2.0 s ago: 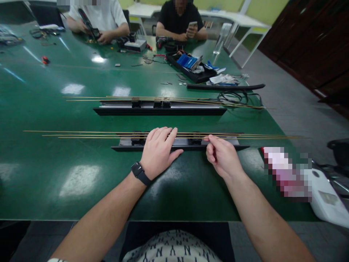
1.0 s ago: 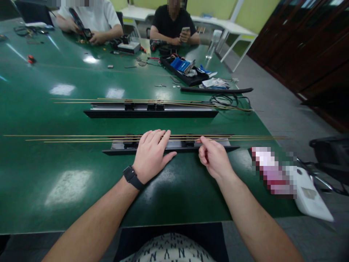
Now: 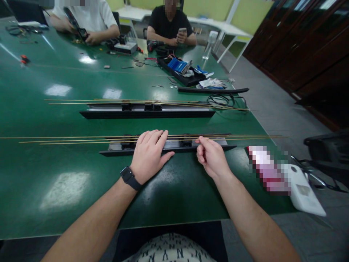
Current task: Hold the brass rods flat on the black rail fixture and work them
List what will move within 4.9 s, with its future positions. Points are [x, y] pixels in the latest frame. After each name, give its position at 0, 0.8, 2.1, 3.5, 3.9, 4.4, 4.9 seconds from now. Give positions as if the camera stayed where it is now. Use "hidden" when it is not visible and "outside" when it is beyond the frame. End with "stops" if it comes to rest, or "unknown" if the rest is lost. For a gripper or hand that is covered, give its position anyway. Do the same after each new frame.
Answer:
thin brass rod: [173, 140] [175, 141] [178, 140] stops

